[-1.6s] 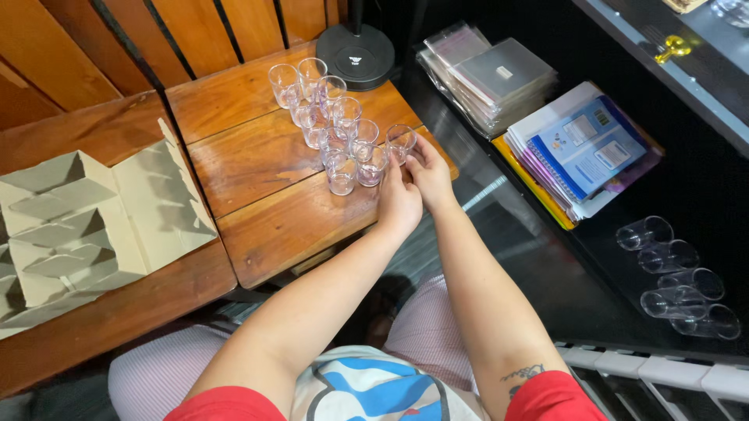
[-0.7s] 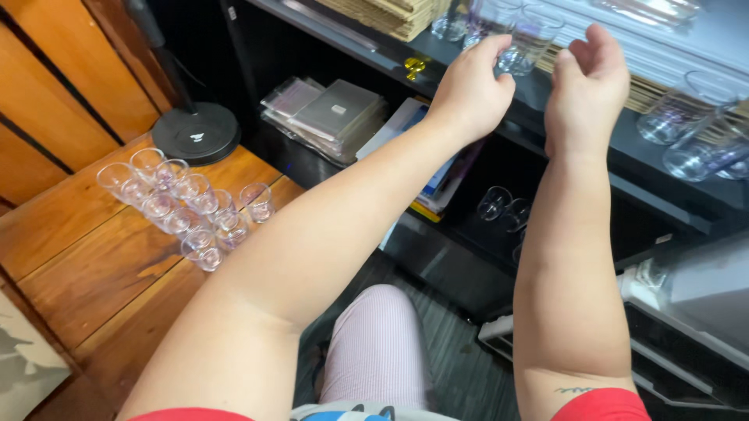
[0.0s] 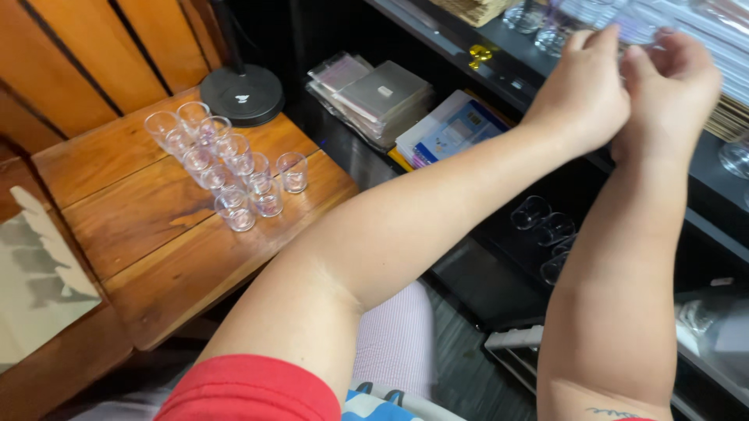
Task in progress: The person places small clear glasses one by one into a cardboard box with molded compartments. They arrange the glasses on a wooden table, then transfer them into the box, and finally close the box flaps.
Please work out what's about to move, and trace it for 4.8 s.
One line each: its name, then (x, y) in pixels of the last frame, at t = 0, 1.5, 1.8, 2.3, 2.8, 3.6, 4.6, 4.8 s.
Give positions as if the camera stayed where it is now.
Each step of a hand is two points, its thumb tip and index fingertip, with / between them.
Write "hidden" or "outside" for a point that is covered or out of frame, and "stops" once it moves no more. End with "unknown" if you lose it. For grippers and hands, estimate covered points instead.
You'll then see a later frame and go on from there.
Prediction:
small clear glass: (236, 210) (236, 210) (236, 210) (236, 210) (236, 211) (212, 194) (181, 196) (180, 195)
small clear glass: (266, 196) (266, 196) (266, 196) (266, 196) (260, 195) (227, 186) (205, 182) (206, 178)
small clear glass: (229, 194) (229, 194) (229, 194) (229, 194) (221, 192) (181, 207) (154, 198) (149, 194)
small clear glass: (254, 173) (254, 173) (254, 173) (254, 173) (243, 173) (194, 173) hidden hidden
small clear glass: (638, 35) (124, 169) (117, 164) (117, 164) (117, 164) (117, 164) (114, 180) (117, 178)
small clear glass: (293, 173) (293, 173) (293, 173) (292, 178) (275, 175) (236, 169) (219, 155) (221, 152)
group of small clear glasses: (201, 143) (201, 143) (201, 143) (201, 143) (195, 144) (184, 137) (165, 140) (167, 138)
left hand: (622, 75)/(616, 19) (126, 186)/(109, 167) (165, 222)/(125, 193) (260, 238)/(180, 198) (254, 227)/(182, 192) (204, 219)/(114, 199) (156, 217)/(94, 202) (182, 251)/(119, 230)
right hand: (633, 50)/(655, 32) (134, 194)/(156, 158) (142, 200)/(130, 171) (266, 224)/(304, 159) (244, 225)/(286, 154) (197, 224)/(237, 151) (172, 224)/(211, 163) (204, 228)/(228, 175)

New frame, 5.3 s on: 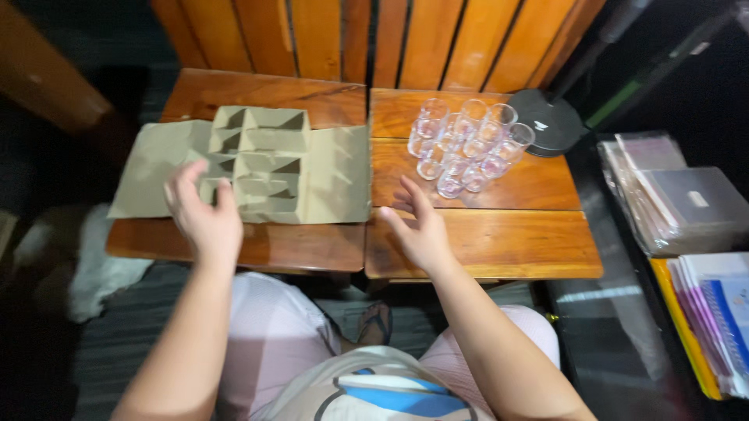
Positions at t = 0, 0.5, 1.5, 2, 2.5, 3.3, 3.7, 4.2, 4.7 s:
cardboard box with compartments: (252, 166) (251, 165) (378, 283) (535, 279) (563, 244) (591, 244) (603, 245) (595, 242) (631, 239)
left hand: (223, 181)/(203, 165) (231, 188)/(212, 173) (323, 308)/(314, 256) (489, 295)/(459, 244) (532, 266)/(484, 224) (545, 260)/(500, 228) (535, 257)/(493, 223) (534, 258)/(501, 227) (464, 209)/(454, 185)
right hand: (385, 212)/(405, 179) (344, 216)/(366, 171) (511, 342)/(523, 315) (670, 343)/(678, 328) (686, 271)/(701, 260) (595, 288)/(615, 276) (570, 278)/(577, 268) (577, 273)/(582, 265) (569, 237)/(584, 221)

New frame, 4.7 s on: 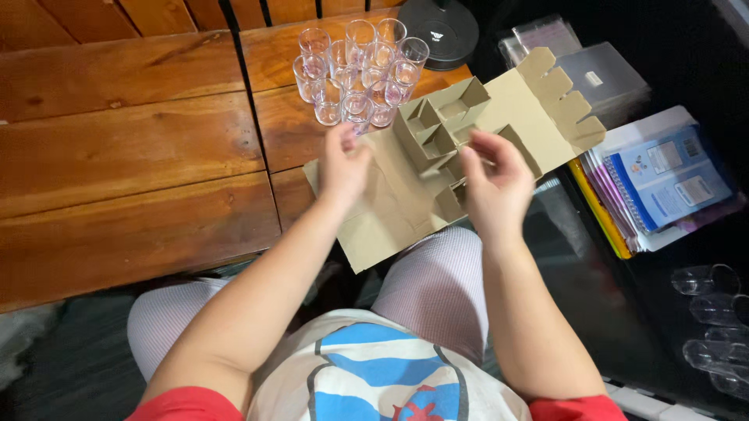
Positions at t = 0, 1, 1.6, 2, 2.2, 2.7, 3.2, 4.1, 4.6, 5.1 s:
small clear glass: (356, 112) (362, 107) (429, 90) (429, 97) (429, 101) (419, 118) (416, 116) hidden hidden (419, 111)
small clear glass: (382, 109) (382, 109) (382, 109) (382, 109) (382, 109) (382, 109) (382, 109) (380, 105) (439, 83) (470, 120)
left hand: (366, 149)/(349, 125) (358, 144)/(344, 111) (419, 129)/(411, 93) (420, 137)/(411, 101) (422, 144)/(411, 108) (428, 155)/(403, 108) (428, 159)/(403, 120) (380, 133)/(367, 96) (432, 131)/(420, 79) (430, 149)/(421, 120)
right hand: (464, 152)/(474, 131) (350, 123)/(376, 102) (419, 97)/(446, 75) (419, 110)/(447, 85) (420, 117)/(447, 90) (419, 124)/(432, 109) (422, 120)/(430, 106) (377, 108)/(399, 100) (426, 96)/(456, 71) (462, 144)/(478, 97)

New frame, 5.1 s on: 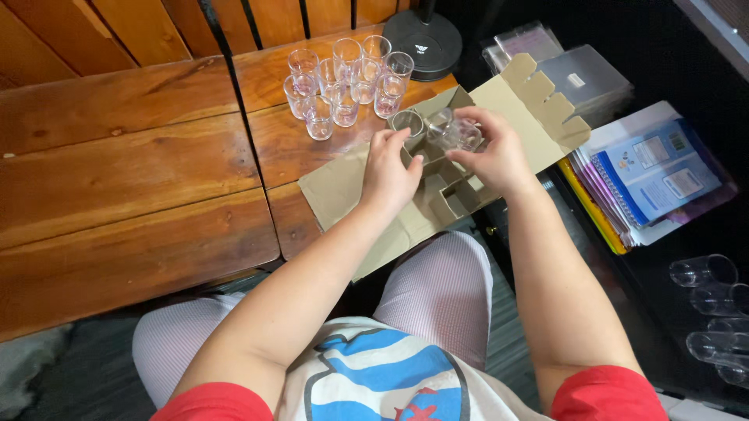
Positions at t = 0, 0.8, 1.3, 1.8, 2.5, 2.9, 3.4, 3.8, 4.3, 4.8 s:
small clear glass: (454, 131) (426, 149) stops
small clear glass: (318, 119) (318, 119) (318, 119) (318, 119) (318, 120) (319, 119) (343, 120) (418, 174) (437, 177) (433, 175)
left hand: (418, 161)/(408, 133) (419, 167)/(413, 143) (411, 157)/(390, 126) (413, 157)/(387, 130) (315, 133)/(295, 116) (321, 141)/(306, 115) (342, 151)/(326, 120) (413, 205)/(401, 172) (432, 205)/(418, 172) (424, 197)/(408, 165)
right hand: (449, 155)/(460, 109) (440, 156)/(416, 145) (446, 130)/(432, 110) (429, 133)/(414, 114) (326, 135)/(340, 112) (318, 134)/(334, 112) (344, 140)/(363, 98) (415, 192)/(430, 157) (436, 195)/(452, 164) (450, 167)/(448, 150)

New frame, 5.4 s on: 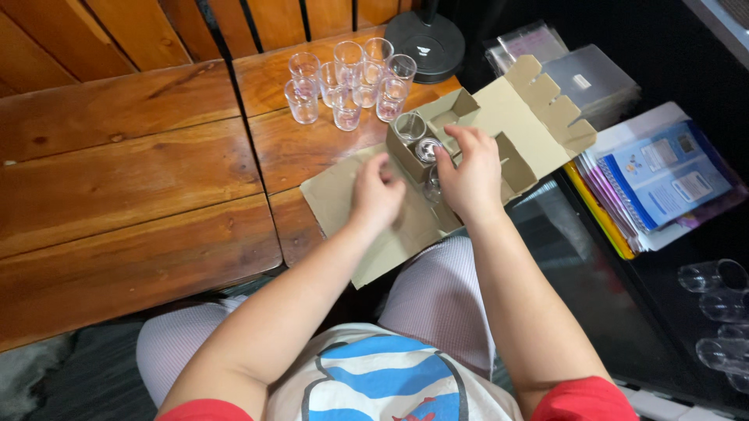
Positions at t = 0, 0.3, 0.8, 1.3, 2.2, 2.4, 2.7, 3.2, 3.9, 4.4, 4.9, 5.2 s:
small clear glass: (345, 111) (345, 111) (342, 113) (343, 115) (495, 181) (489, 200) (481, 201) (463, 201) stops
left hand: (400, 182)/(384, 156) (346, 138)/(333, 119) (338, 139)/(323, 113) (339, 142)/(327, 110) (455, 206)/(464, 189) (447, 204)/(454, 194) (449, 204)/(454, 196) (450, 206)/(452, 200) (453, 221)/(455, 196) (447, 217)/(452, 191) (366, 152)/(364, 137) (283, 112)/(264, 92)
right hand: (438, 151)/(446, 130) (378, 119)/(385, 96) (339, 128)/(364, 104) (341, 129)/(360, 104) (485, 196)/(507, 164) (475, 217)/(491, 179) (476, 219)/(475, 183) (466, 219)/(457, 188) (467, 200)/(460, 177) (469, 190)/(467, 165) (387, 137)/(390, 115) (309, 110)/(327, 91)

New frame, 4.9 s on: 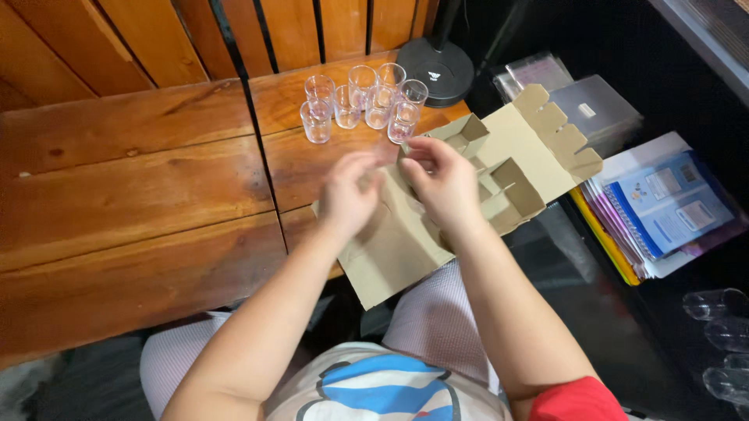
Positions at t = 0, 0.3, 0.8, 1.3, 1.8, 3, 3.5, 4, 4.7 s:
small clear glass: (316, 122) (316, 122) (319, 118) (328, 119) (474, 96) (477, 123) stops
left hand: (382, 176)/(382, 162) (300, 133)/(282, 114) (311, 139)/(300, 106) (322, 147)/(307, 110) (437, 138)/(454, 90) (478, 110)/(466, 119) (474, 113)/(453, 120) (384, 113)/(383, 124) (406, 112)/(404, 124)
right hand: (406, 163)/(409, 142) (328, 133)/(345, 115) (315, 137)/(335, 114) (322, 139)/(343, 108) (451, 110)/(487, 76) (462, 134)/(477, 112) (460, 129)/(477, 109) (408, 111)/(428, 101) (407, 111)/(417, 114)

